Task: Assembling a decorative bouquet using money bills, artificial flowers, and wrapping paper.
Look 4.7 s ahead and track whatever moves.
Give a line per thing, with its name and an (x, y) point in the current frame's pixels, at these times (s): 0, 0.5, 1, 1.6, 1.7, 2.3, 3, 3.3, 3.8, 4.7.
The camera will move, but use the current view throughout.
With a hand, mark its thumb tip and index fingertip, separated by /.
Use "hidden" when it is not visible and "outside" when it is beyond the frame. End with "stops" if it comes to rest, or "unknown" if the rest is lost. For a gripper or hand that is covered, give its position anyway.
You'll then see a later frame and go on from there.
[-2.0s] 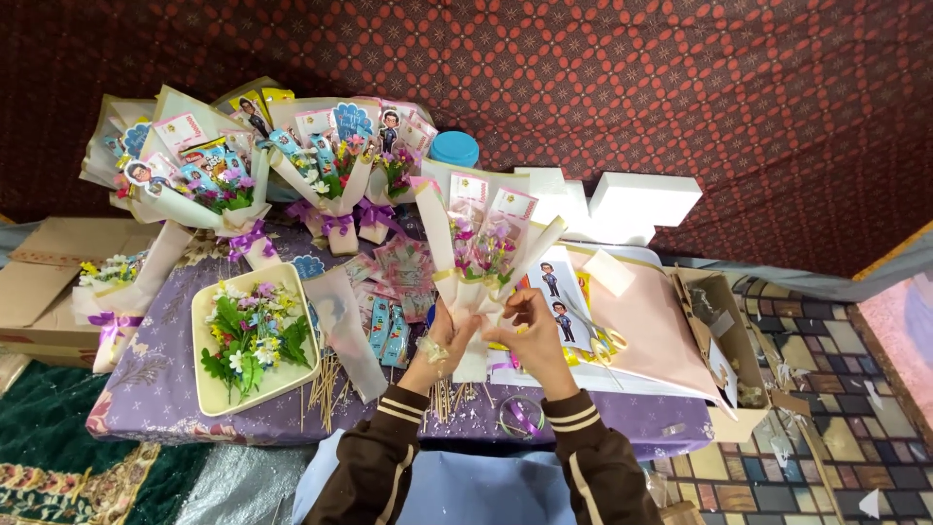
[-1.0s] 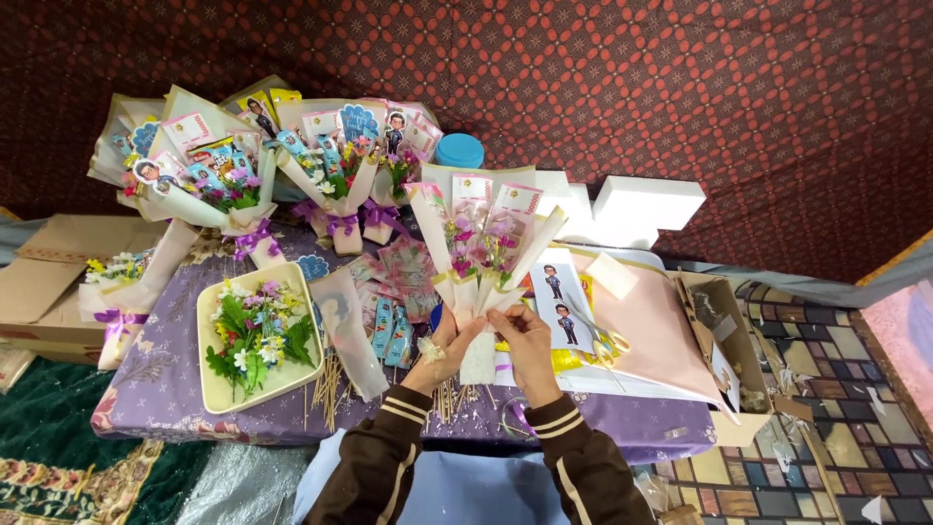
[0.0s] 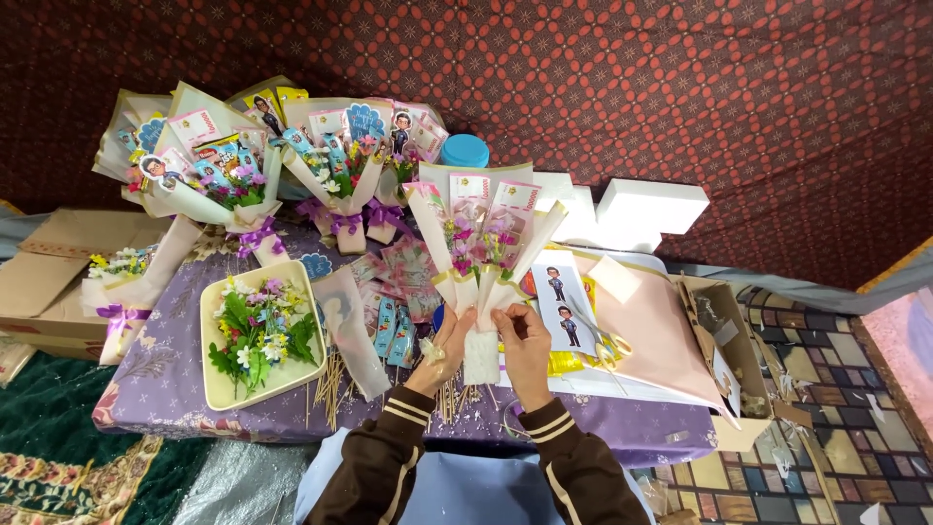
money and flower bouquet in white wrapping: (480, 270) (480, 267) (482, 268) (482, 267) (481, 268) (476, 264) (474, 261) (472, 256) (473, 258) (438, 254)
blue tape dispenser: (439, 316) (439, 316) (439, 316) (439, 316) (439, 316) (439, 316) (439, 316) hidden hidden (472, 334)
left hand: (477, 312)/(463, 291) (474, 313)/(457, 286) (479, 315)/(466, 283) (476, 315)/(462, 290) (472, 313)/(459, 284) (474, 317)/(455, 291) (485, 320)/(464, 285) (482, 327)/(468, 295) (478, 326)/(466, 297) (457, 313)/(444, 299)
right hand: (496, 310)/(500, 317) (495, 310)/(498, 316) (499, 310)/(513, 316) (500, 313)/(496, 306) (497, 312)/(493, 306) (480, 319)/(489, 306) (487, 318)/(489, 306) (493, 320)/(485, 307) (487, 319)/(486, 308) (482, 347)/(484, 312)

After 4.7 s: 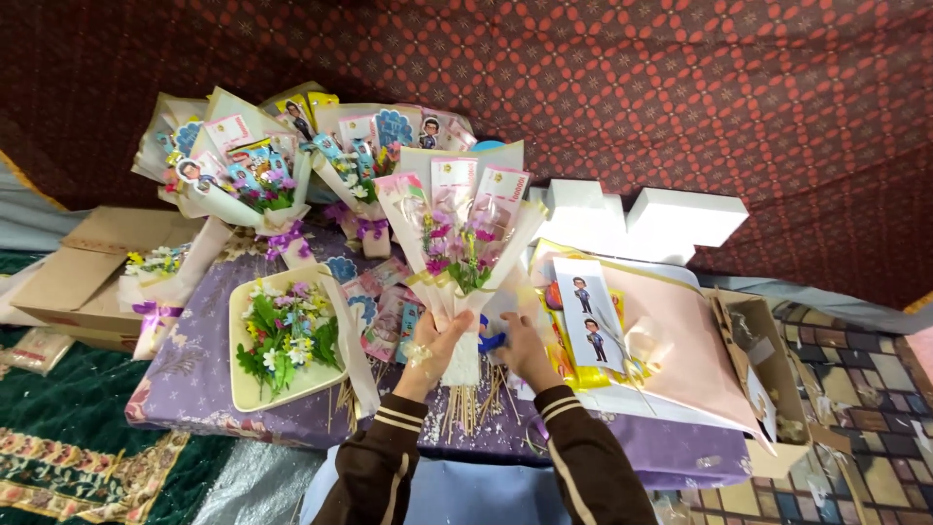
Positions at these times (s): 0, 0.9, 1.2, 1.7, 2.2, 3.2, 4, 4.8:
money and flower bouquet in white wrapping: (458, 257) (441, 256) (478, 272) (460, 259) (433, 256) (453, 257) (475, 279) (483, 286)
blue tape dispenser: (490, 337) (481, 314) (495, 345) (490, 332) (476, 307) (488, 329) (501, 360) (501, 360)
left hand: (475, 317)/(463, 302) (440, 321)/(450, 307) (459, 347)/(458, 331) (416, 334)/(412, 325) (438, 310)/(440, 296) (467, 303)/(465, 302) (461, 322)/(463, 319) (492, 328)/(476, 321)
right hand: (500, 351)/(502, 316) (500, 344)/(497, 319) (509, 332)/(495, 337) (514, 330)/(519, 347) (508, 333)/(523, 354) (496, 332)/(524, 318) (501, 337)/(502, 337) (492, 334)/(495, 344)

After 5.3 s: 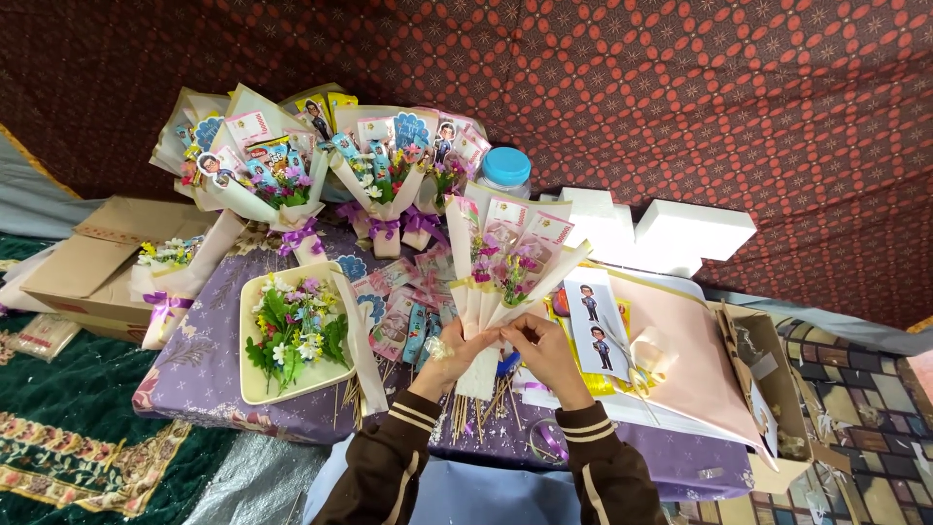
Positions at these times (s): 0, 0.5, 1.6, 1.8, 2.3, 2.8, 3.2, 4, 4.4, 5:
money and flower bouquet in white wrapping: (499, 287) (503, 289) (510, 290) (508, 287) (499, 278) (502, 277) (451, 265) (446, 270) (447, 263) (478, 281)
blue tape dispenser: (506, 363) (506, 363) (506, 363) (506, 363) (506, 363) (506, 363) (491, 356) (485, 314) (489, 324) (513, 349)
left hand: (509, 330)/(491, 326) (514, 333)/(495, 327) (513, 331)/(503, 333) (506, 331)/(499, 334) (491, 333)/(494, 325) (498, 320)/(495, 308) (449, 304)/(456, 310) (440, 321)/(444, 313) (441, 327)/(444, 320) (463, 343)/(442, 348)
right hand: (502, 331)/(508, 341) (510, 336)/(514, 344) (520, 339)/(523, 337) (516, 336)/(523, 333) (510, 334)/(512, 331) (515, 326)/(528, 312) (516, 377)/(505, 353) (491, 332)/(494, 320) (519, 334)/(518, 314) (530, 346)/(530, 356)

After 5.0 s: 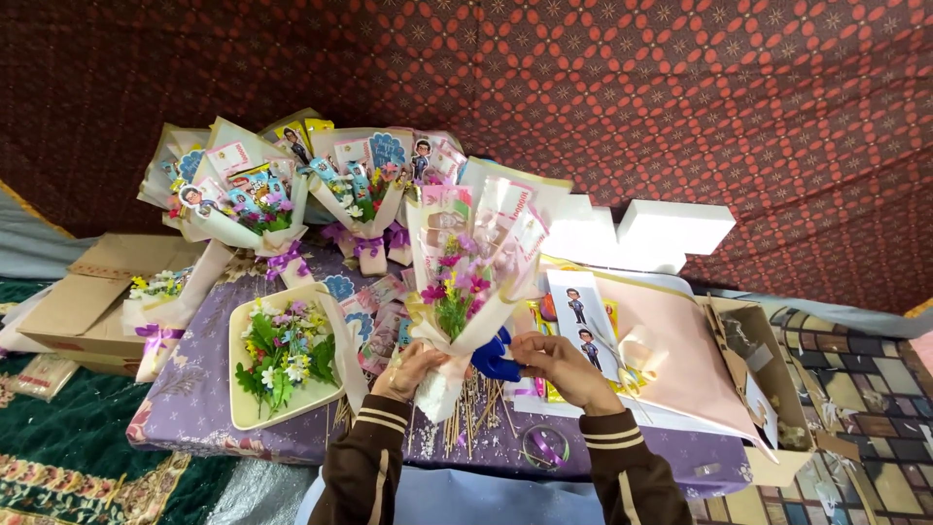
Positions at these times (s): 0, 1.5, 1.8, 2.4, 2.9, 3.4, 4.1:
money and flower bouquet in white wrapping: (462, 292) (453, 276) (471, 295) (479, 314) (484, 320) stops
left hand: (452, 355)/(431, 361) (460, 318)/(454, 322) (474, 328)/(467, 338) (483, 354)/(471, 359) (478, 357)/(474, 362) (475, 351)/(473, 365) (480, 357)/(472, 353)
right hand: (514, 353)/(515, 363) (513, 340)/(532, 331) (511, 343)/(514, 340) (484, 364)/(471, 353) (481, 359)/(470, 355) (482, 355)/(468, 354) (483, 356)/(495, 348)

